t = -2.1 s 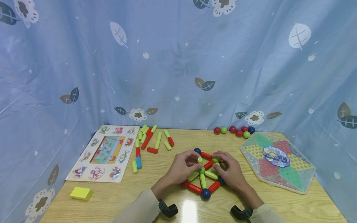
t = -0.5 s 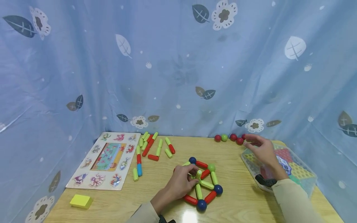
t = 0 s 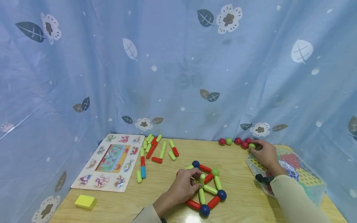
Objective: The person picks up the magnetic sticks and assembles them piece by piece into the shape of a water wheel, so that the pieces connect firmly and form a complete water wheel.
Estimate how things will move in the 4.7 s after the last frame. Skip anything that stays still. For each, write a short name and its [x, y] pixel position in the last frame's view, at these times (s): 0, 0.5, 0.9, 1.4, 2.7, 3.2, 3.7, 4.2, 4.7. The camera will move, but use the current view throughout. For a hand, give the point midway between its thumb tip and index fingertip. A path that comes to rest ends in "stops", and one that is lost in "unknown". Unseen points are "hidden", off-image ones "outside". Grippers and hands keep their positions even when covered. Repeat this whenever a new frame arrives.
green magnetic ball: [252, 147] [240, 145] [212, 167] [203, 174] stops
lime green magnetic stick: [172, 155] [172, 155] [172, 155] [172, 155] [172, 155] [172, 155] [172, 160] [179, 163] [181, 168]
left hand: [205, 183] [204, 184] [204, 184] [204, 184] [190, 174] [170, 155] [174, 162] [181, 165] [184, 172]
right hand: [253, 146] [242, 144] [215, 165] [205, 172] [214, 173] stops

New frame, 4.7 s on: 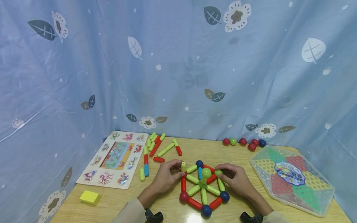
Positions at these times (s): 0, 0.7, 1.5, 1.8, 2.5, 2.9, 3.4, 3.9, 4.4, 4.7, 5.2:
red magnetic stick: [159, 160] [160, 160] [176, 173] [184, 189] [180, 184] stops
red magnetic ball: [252, 147] [252, 147] [252, 147] [252, 147] [252, 147] [252, 147] [252, 147] [241, 145] [197, 154] [189, 156] [191, 154]
left hand: [186, 171] [162, 160] [178, 173] [186, 189] stops
right hand: [218, 173] [218, 173] [218, 173] [218, 173] [225, 171] [253, 151] [256, 144] [242, 145] [200, 153] [191, 154] [203, 152]

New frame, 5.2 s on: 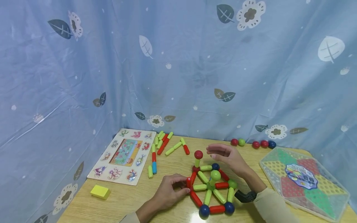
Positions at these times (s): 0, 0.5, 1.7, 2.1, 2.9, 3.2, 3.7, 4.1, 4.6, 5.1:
red magnetic ball: [256, 144] hidden [232, 146] [199, 165] [192, 177] stops
lime green magnetic stick: [150, 172] [150, 172] [150, 172] [150, 172] [150, 172] [150, 172] [150, 172] [151, 173] [151, 174] [166, 167]
left hand: [192, 188] [193, 187] [192, 186] [193, 185] [194, 186] [193, 186] [190, 185] [161, 173] [153, 175] [168, 168]
right hand: [212, 152] [254, 150] [233, 147] [201, 164] [190, 180] [197, 171] [234, 162] [231, 165] stops

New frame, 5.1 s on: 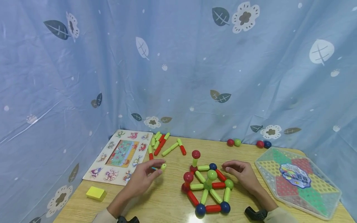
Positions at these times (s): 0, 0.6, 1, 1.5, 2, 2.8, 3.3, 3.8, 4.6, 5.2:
lime green magnetic stick: [163, 167] [198, 165] [203, 165] stops
blue magnetic stick: [152, 168] [152, 168] [152, 168] [152, 168] [152, 168] [152, 168] [155, 171] [180, 162] [196, 174] [196, 175]
left hand: [165, 168] [199, 164] [203, 164] [203, 164] [197, 165] [153, 168] [158, 173] [181, 162] [201, 176] [201, 179]
right hand: [226, 168] [215, 177] [209, 184] [209, 184] [213, 178] [223, 171] stops

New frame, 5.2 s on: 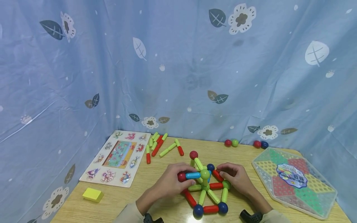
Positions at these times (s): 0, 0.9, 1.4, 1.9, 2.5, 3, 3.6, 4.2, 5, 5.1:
red magnetic stick: [184, 184] [184, 184] [184, 184] [184, 184] [184, 184] [184, 184] [184, 184] [184, 184] [196, 199] [196, 199]
red magnetic ball: [194, 155] [194, 155] [194, 155] [194, 155] [194, 155] [194, 155] [193, 157] [193, 157] [186, 167] [186, 168]
red magnetic ball: [182, 177] [181, 176] [181, 176] [181, 176] [181, 176] [181, 176] [185, 176] [184, 176] [196, 191] [197, 191]
blue magnetic stick: [193, 175] [194, 175] [194, 175] [194, 175] [194, 175] [194, 175] [194, 175] [194, 175] [203, 180] [204, 180]
lime green magnetic stick: [164, 152] [164, 152] [166, 166] [167, 168] [180, 162] [185, 164] [190, 166] [189, 166] [191, 178] [191, 179]
left hand: [198, 179] [164, 155] [167, 162] [169, 170] [181, 162] [187, 164] [191, 164] [194, 168] [190, 180] [192, 180]
right hand: [220, 172] [219, 172] [220, 172] [219, 172] [219, 172] [211, 163] [199, 157] [215, 180] [209, 186] [210, 186]

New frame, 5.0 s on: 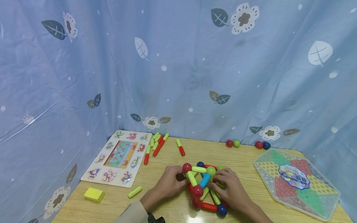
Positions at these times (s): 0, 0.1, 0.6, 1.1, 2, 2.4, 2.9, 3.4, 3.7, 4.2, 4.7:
magnetic stick-and-ball wheel assembly: [204, 187] [204, 187] [208, 188] [212, 187] stops
red magnetic stick: [197, 199] [198, 200] [202, 204] [214, 208] stops
red magnetic ball: [187, 168] [188, 169] [189, 172] [193, 182] stops
red magnetic ball: [197, 191] [199, 192] [203, 196] [215, 201] stops
lime green magnetic stick: [199, 170] [199, 170] [202, 173] [204, 177] stops
blue magnetic stick: [205, 181] [205, 181] [209, 184] [214, 186] stops
lime green magnetic stick: [192, 178] [193, 179] [196, 184] [203, 191] stops
red magnetic stick: [182, 151] [182, 151] [182, 151] [182, 151] [181, 157] [193, 158] [196, 164] [194, 167] stops
lime green magnetic stick: [178, 142] [178, 142] [178, 142] [178, 142] [176, 146] [181, 150] [189, 156] stops
green magnetic ball: [237, 144] [237, 144] [237, 144] [237, 144] [237, 144] [237, 144] [237, 144] [237, 144] [237, 144] [236, 145] [211, 150]
left hand: [192, 180] [193, 180] [194, 187] [187, 174] [184, 159] [195, 161] [199, 166] [199, 172] stops
right hand: [211, 187] [211, 186] [214, 187] [221, 175] [221, 175] [221, 175] [221, 176] [227, 168] [240, 147] [237, 144] [213, 149]

